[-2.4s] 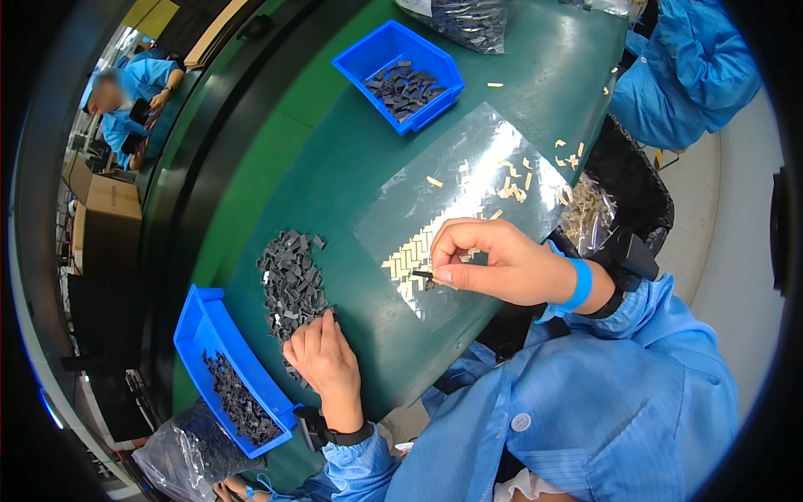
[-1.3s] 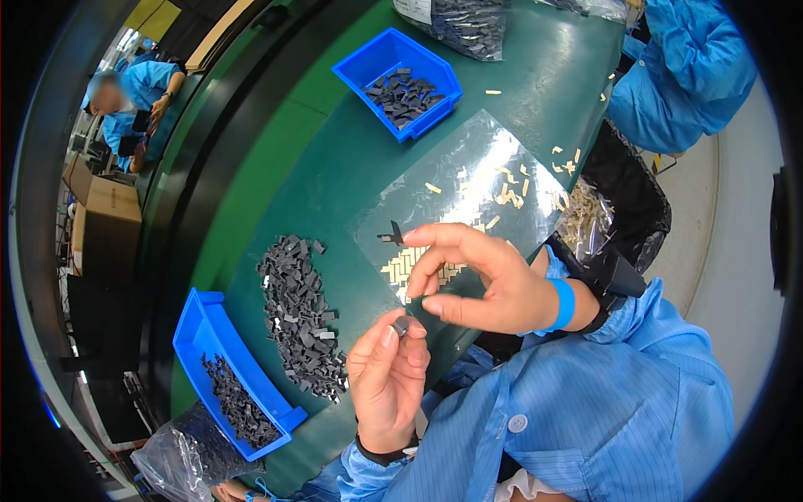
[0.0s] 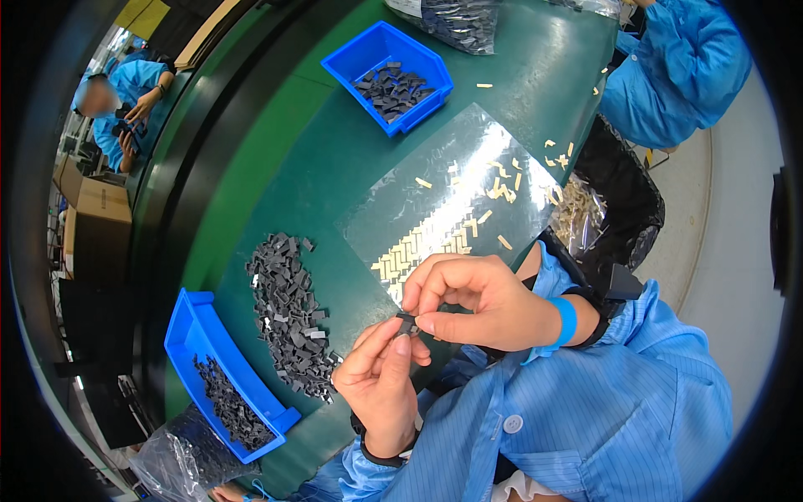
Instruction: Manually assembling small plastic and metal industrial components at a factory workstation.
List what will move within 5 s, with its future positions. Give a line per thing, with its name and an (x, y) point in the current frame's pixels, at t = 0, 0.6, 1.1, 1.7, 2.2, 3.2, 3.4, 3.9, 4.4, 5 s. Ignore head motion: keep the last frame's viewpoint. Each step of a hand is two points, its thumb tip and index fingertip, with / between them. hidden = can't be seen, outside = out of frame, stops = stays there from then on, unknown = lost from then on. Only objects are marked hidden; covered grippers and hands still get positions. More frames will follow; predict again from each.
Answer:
small dark gray plastic piece: (406, 328) (407, 333) (408, 333) (407, 334) (407, 335) (409, 337) (409, 337) (409, 337) (409, 344) hidden
left hand: (402, 342)/(393, 317) (409, 344)/(399, 318) (409, 343)/(400, 319) (407, 342)/(398, 317) (406, 344)/(399, 318) (414, 347)/(404, 320) (410, 348)/(400, 324) (405, 347)/(401, 323) (411, 358)/(393, 337) (439, 377)/(424, 352)
right hand: (429, 330)/(426, 323) (425, 330)/(425, 325) (426, 330)/(430, 326) (427, 334)/(431, 329) (425, 334)/(429, 329) (424, 337)/(432, 332) (425, 340)/(432, 332) (425, 341)/(430, 335) (425, 343)/(428, 327) (447, 378)/(445, 374)

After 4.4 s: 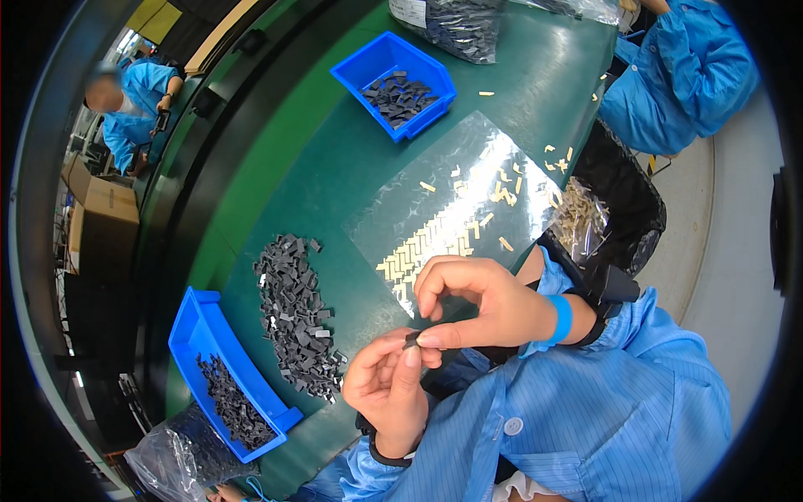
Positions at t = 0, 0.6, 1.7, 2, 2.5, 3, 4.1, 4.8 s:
left hand: (413, 352)/(396, 332) (441, 374)/(426, 348) (210, 426)/(191, 418) (403, 324)/(374, 271) (406, 302)/(385, 253) (418, 326)/(394, 279) (441, 355)/(441, 343) (462, 321)/(477, 305)
right hand: (427, 338)/(430, 323) (448, 374)/(447, 371) (439, 285)/(438, 277) (417, 300)/(404, 288) (413, 299)/(401, 283) (436, 268)/(436, 262) (446, 349)/(446, 341) (478, 307)/(475, 300)

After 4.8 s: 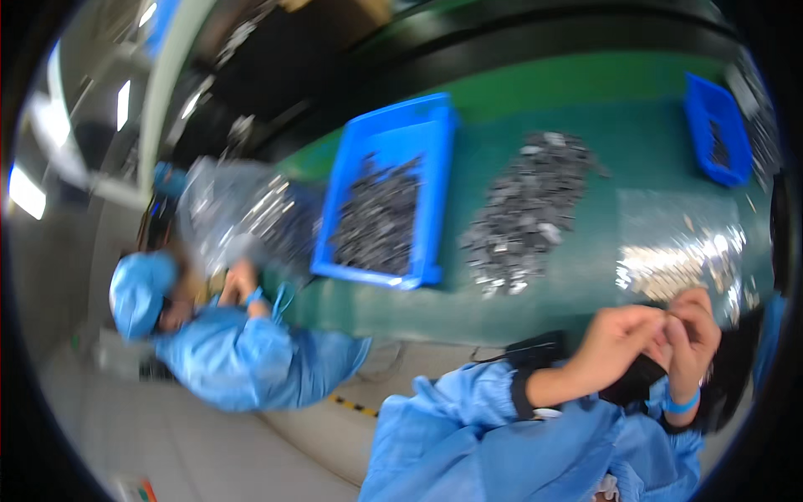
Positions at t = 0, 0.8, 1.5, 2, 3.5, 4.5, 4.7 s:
thin black adhesive strip: hidden (635, 319) (634, 317) hidden (647, 279) (624, 291) (635, 292)
small dark gray plastic piece: hidden hidden hidden hidden (535, 233) (619, 330) (616, 329)
left hand: (656, 324)/(666, 323) (625, 326)/(630, 315) (621, 315)/(627, 318) (629, 314)/(635, 303) (533, 241)/(533, 219) (608, 336)/(617, 317) (611, 340)/(624, 317)
right hand: (668, 324)/(670, 318) (636, 336)/(641, 325) (641, 331)/(647, 327) (702, 276)/(704, 287) (653, 290)/(654, 291) (627, 342)/(635, 296) (629, 331)/(640, 297)

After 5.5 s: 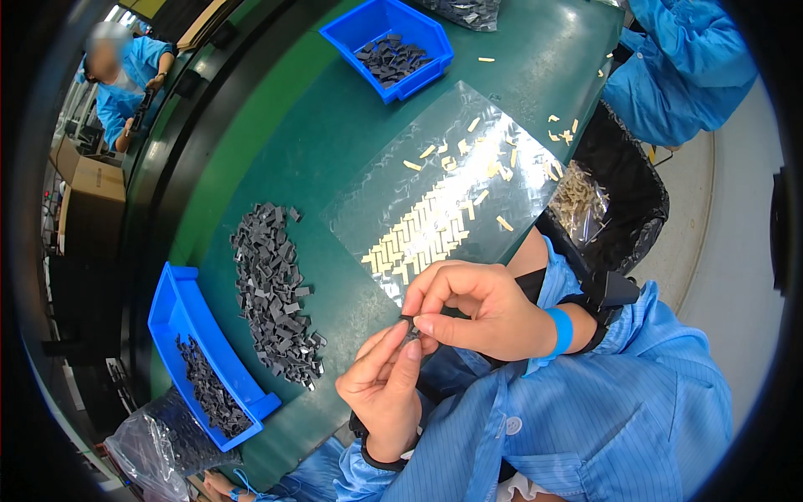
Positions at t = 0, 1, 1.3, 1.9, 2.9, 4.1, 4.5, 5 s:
left hand: (413, 346)/(402, 322) (408, 350)/(403, 327) (402, 348)/(400, 330) (409, 361)/(391, 333) (392, 353)/(402, 329) (404, 290)/(388, 245) (399, 289)/(387, 248) (399, 282)/(387, 244)

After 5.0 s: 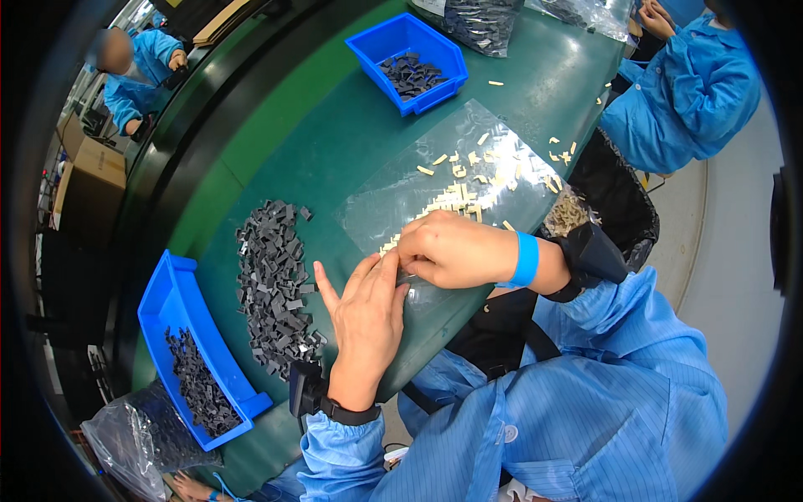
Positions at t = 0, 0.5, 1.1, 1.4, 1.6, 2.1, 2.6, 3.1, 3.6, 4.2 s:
thin black adhesive strip: hidden hidden (420, 327) (426, 332) (430, 334) (436, 324) (428, 321) (425, 324) (392, 334) hidden
left hand: (401, 288)/(393, 250) (411, 314)/(398, 279) (426, 345)/(428, 325) (426, 341)/(426, 327) (432, 345)/(432, 334) (433, 337)/(442, 328) (417, 336)/(417, 322) (413, 335)/(425, 321) (392, 353)/(388, 343) (407, 365)/(426, 358)
right hand: (412, 266)/(409, 261) (440, 272)/(440, 261) (438, 337)/(433, 323) (437, 335)/(439, 324) (459, 276)/(465, 269) (459, 327)/(451, 308) (445, 323)/(447, 315) (441, 333)/(435, 322) (499, 190)/(497, 181) (430, 339)/(432, 333)

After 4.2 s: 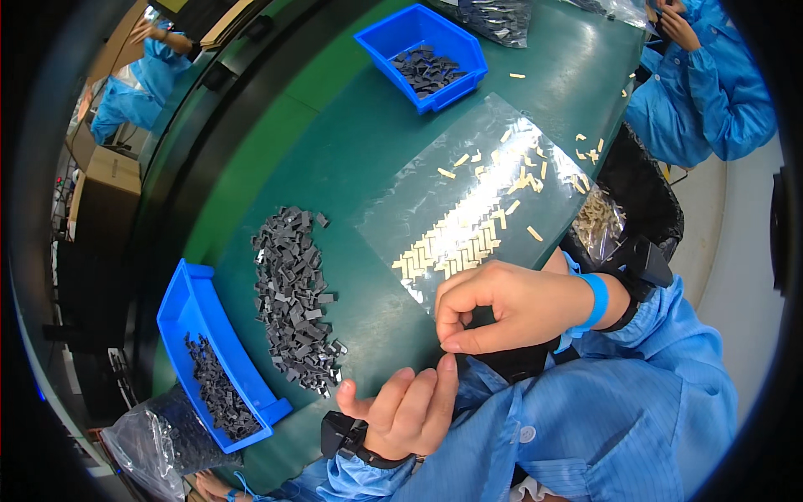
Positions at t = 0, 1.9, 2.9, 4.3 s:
left hand: (428, 373)/(448, 368) (441, 353)/(426, 321) (435, 359)/(370, 309) (389, 388)/(395, 357)
right hand: (453, 352)/(455, 344) (443, 336)/(443, 328) (446, 348)/(447, 334) (467, 358)/(487, 323)

